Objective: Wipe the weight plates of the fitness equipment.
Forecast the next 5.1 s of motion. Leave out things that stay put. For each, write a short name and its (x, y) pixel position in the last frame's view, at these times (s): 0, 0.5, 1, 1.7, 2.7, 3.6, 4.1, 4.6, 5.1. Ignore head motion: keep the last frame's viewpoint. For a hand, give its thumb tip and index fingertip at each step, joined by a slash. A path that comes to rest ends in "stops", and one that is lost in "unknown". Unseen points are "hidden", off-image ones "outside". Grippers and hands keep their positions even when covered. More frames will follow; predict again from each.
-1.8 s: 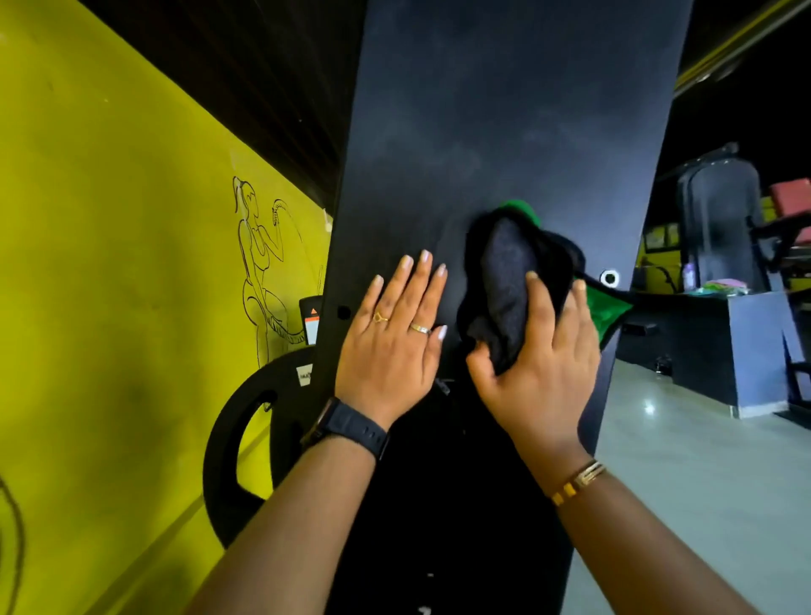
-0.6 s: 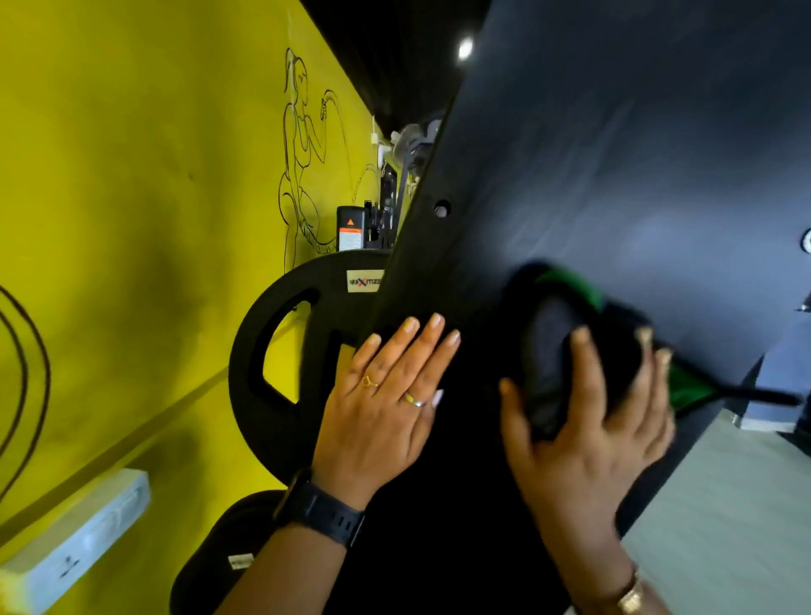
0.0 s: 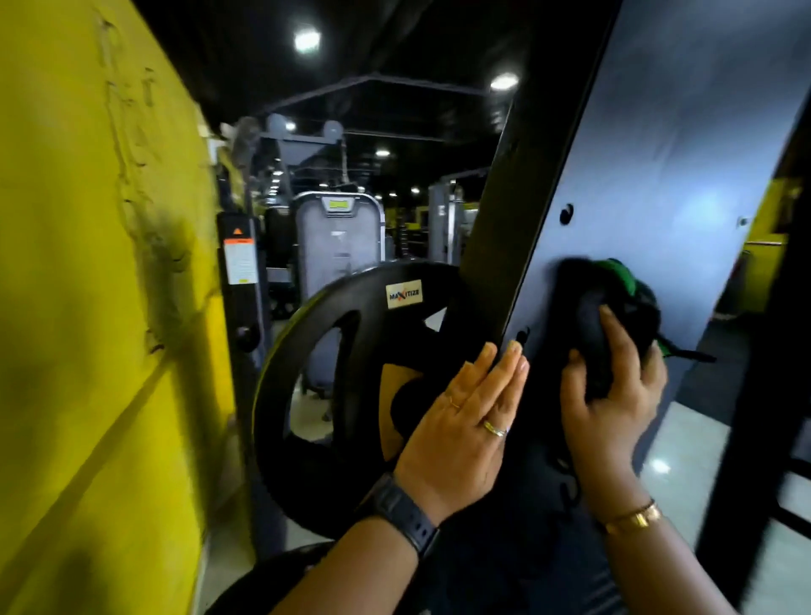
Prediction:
black and green cleaning cloth: (606, 323) (580, 360) (586, 369) (513, 216) outside outside outside outside outside
left hand: (500, 416)/(517, 348) (499, 420)/(518, 357) (435, 384)/(461, 324) (378, 293)/(406, 261) (485, 167)/(495, 99) (566, 58)/outside (558, 56)/outside (581, 48)/outside (558, 64)/outside
right hand: (577, 351)/(606, 308) (542, 390)/(572, 348) (533, 405)/(590, 370) (454, 254)/(471, 214) (513, 48)/(520, 6) outside outside outside outside

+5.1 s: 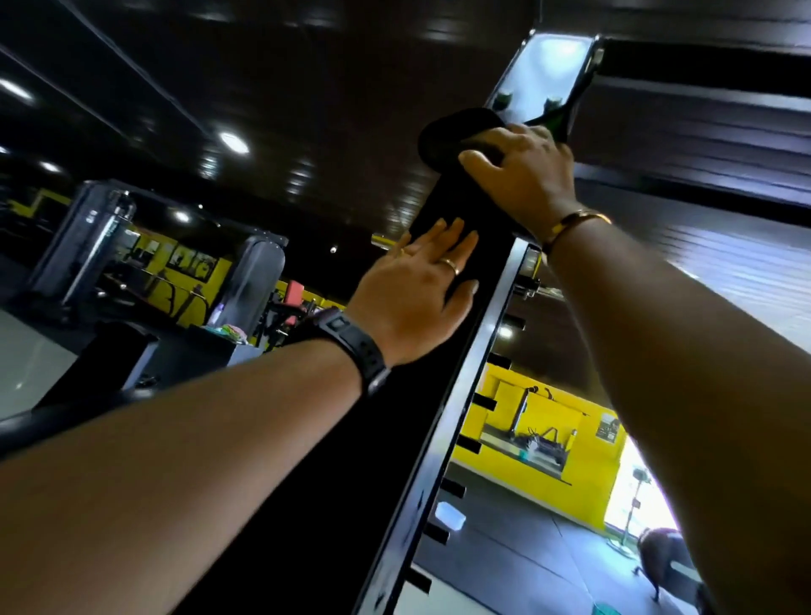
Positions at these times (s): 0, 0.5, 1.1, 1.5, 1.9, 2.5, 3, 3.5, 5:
black and green cleaning cloth: (484, 142) (478, 197) (435, 300) (396, 388) (356, 501) (421, 359) (359, 504) (299, 610) (353, 488)
left hand: (476, 280)/(477, 225) (400, 345)/(413, 272) (162, 469)/(216, 373) (115, 513)/(170, 410) (98, 496)/(167, 395) (58, 487)/(164, 389) (3, 508)/(130, 408) (77, 551)/(154, 398) (86, 583)/(169, 403)
right hand: (460, 150)/(466, 137) (442, 197)/(451, 180) (372, 321)/(390, 291) (317, 427)/(342, 382) (250, 553)/(289, 486) (334, 375)/(366, 334) (256, 538)/(300, 477) outside/(238, 577) (242, 512)/(298, 450)

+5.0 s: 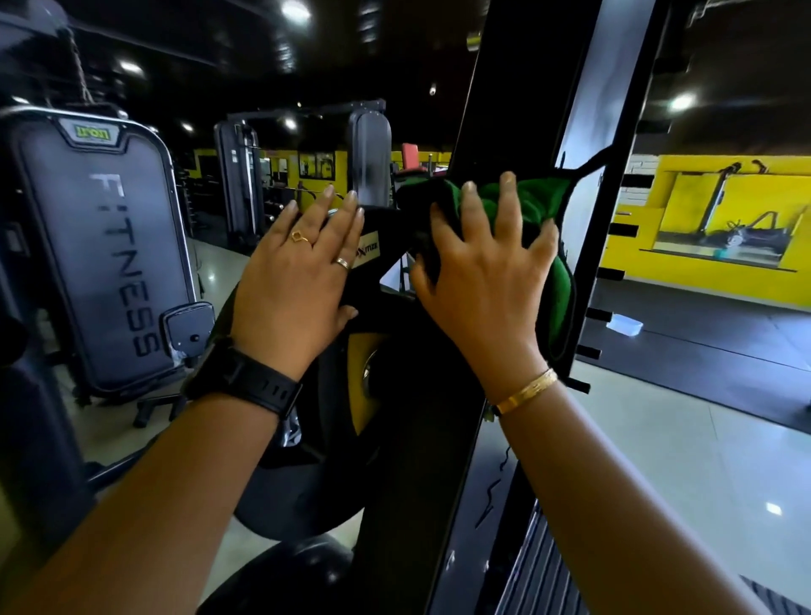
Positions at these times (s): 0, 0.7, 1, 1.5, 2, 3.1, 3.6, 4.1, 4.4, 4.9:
black and green cleaning cloth: (494, 228) (468, 343) (497, 243) (449, 405) (478, 319) (500, 303) (440, 469) (480, 319) (449, 405) (510, 319)
left hand: (366, 296)/(365, 192) (362, 299)/(364, 194) (360, 298)/(360, 195) (356, 299)/(358, 198) (358, 297)/(358, 196) (358, 296)/(357, 196) (356, 297)/(356, 198) (357, 298)/(355, 198) (352, 295)/(353, 198) (331, 307)/(342, 220)
right hand: (428, 254)/(450, 216) (410, 362)/(423, 323) (433, 264)/(453, 224) (392, 427)/(404, 386) (427, 342)/(438, 303) (450, 325)/(463, 284) (388, 490)/(389, 450) (422, 341)/(437, 299) (399, 423)/(408, 387) (457, 340)/(475, 296)

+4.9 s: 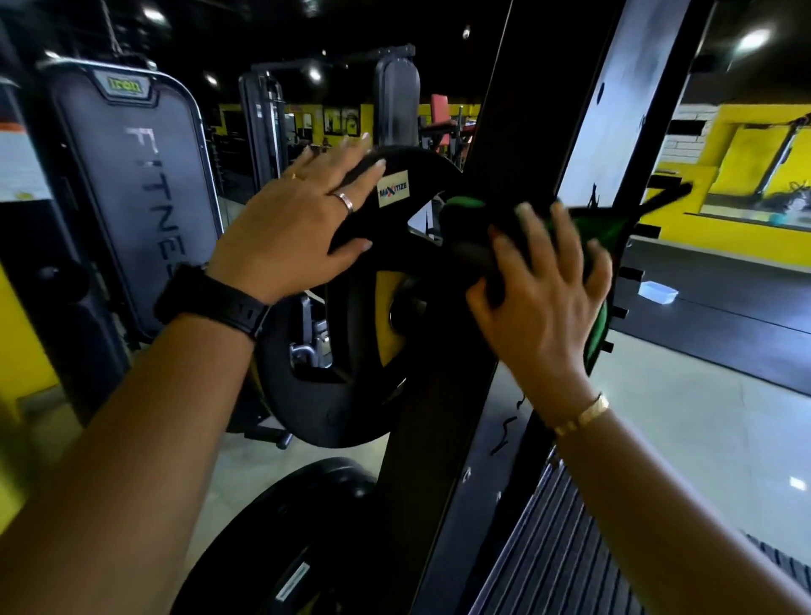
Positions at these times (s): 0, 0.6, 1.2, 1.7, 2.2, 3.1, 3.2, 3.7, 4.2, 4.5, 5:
black and green cleaning cloth: (535, 254) (453, 438) (444, 455) (461, 376) (440, 474) (438, 469) (435, 452) (448, 527) (404, 603) (408, 577) outside
left hand: (365, 239)/(377, 154) (332, 276)/(332, 207) (316, 275)/(327, 206) (293, 315)/(273, 260) (344, 413)/(340, 358) (340, 526)/(338, 478) (352, 543)/(347, 496) (368, 603)/(363, 555) (296, 589)/(308, 525) (291, 593)/(303, 530) (297, 583)/(309, 524)
right hand: (482, 273)/(502, 232) (417, 464)/(406, 426) (403, 480)/(394, 441) (413, 394)/(417, 359) (409, 505)/(399, 469) (401, 493)/(399, 453) (396, 471)/(396, 435) (420, 562)/(406, 524) outside outside/(371, 581) outside

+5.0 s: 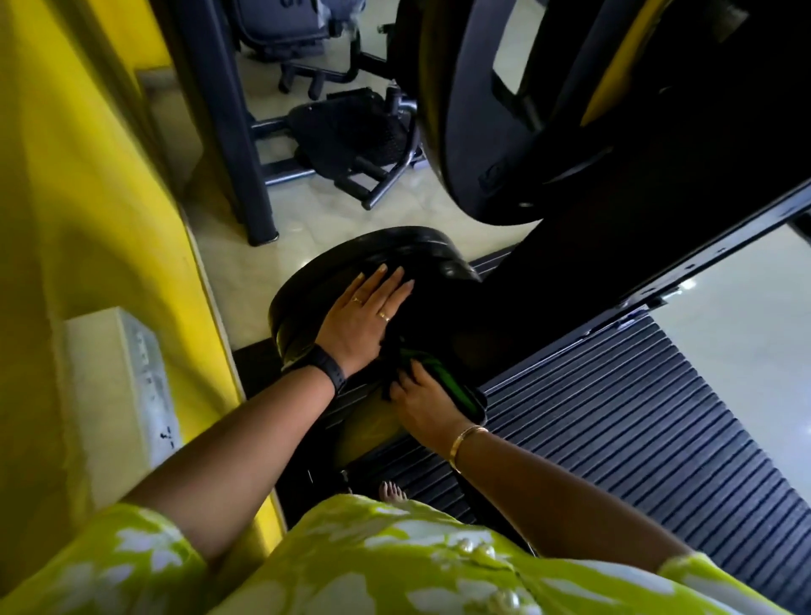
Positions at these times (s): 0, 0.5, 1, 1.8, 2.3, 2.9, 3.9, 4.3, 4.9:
black and green cleaning cloth: (440, 384) (467, 348) (482, 370) (558, 279) (521, 313) (468, 325) (420, 374) (397, 390) (370, 416)
left hand: (382, 323)/(404, 281) (388, 325)/(405, 283) (374, 337)/(400, 284) (376, 330)/(404, 283) (386, 319)/(407, 280) (383, 320)/(401, 278) (375, 325)/(391, 293) (333, 349)/(317, 318) (326, 348)/(320, 319)
right hand: (423, 434)/(417, 413) (412, 363)/(404, 345) (461, 422)/(443, 395) (500, 301)/(511, 258) (477, 350)/(485, 312) (440, 355)/(440, 313) (399, 402)/(387, 375) (388, 426)/(371, 397) (366, 458)/(351, 427)

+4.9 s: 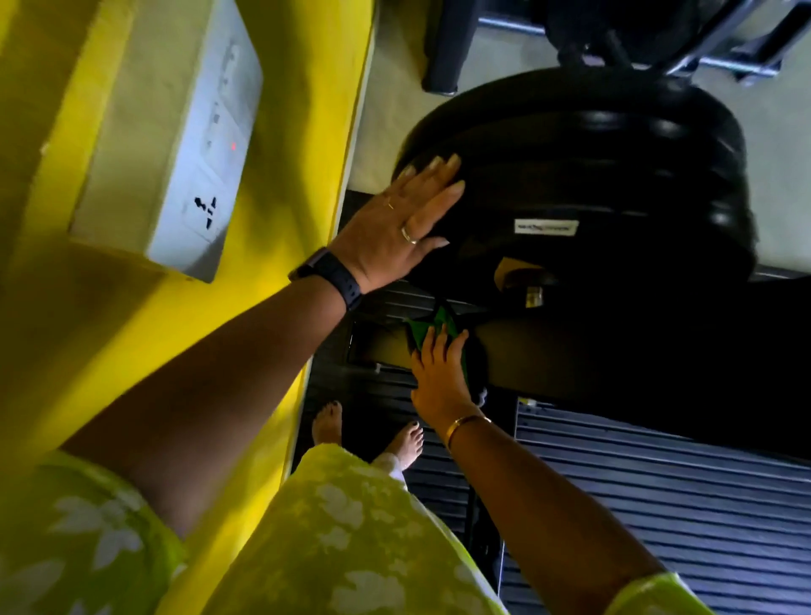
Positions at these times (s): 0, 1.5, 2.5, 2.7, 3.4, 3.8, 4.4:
black and green cleaning cloth: (441, 340) hidden (391, 316) (383, 317) (472, 336) outside hidden
left hand: (451, 227)/(474, 174) (394, 258)/(385, 217) (363, 326)/(382, 333) (355, 324)/(376, 332) (454, 333)/(451, 331) outside unknown
right hand: (409, 380)/(414, 338) (385, 354)/(391, 329) (372, 351)/(373, 322) (368, 355)/(365, 327) (454, 384)/(456, 363) outside unknown

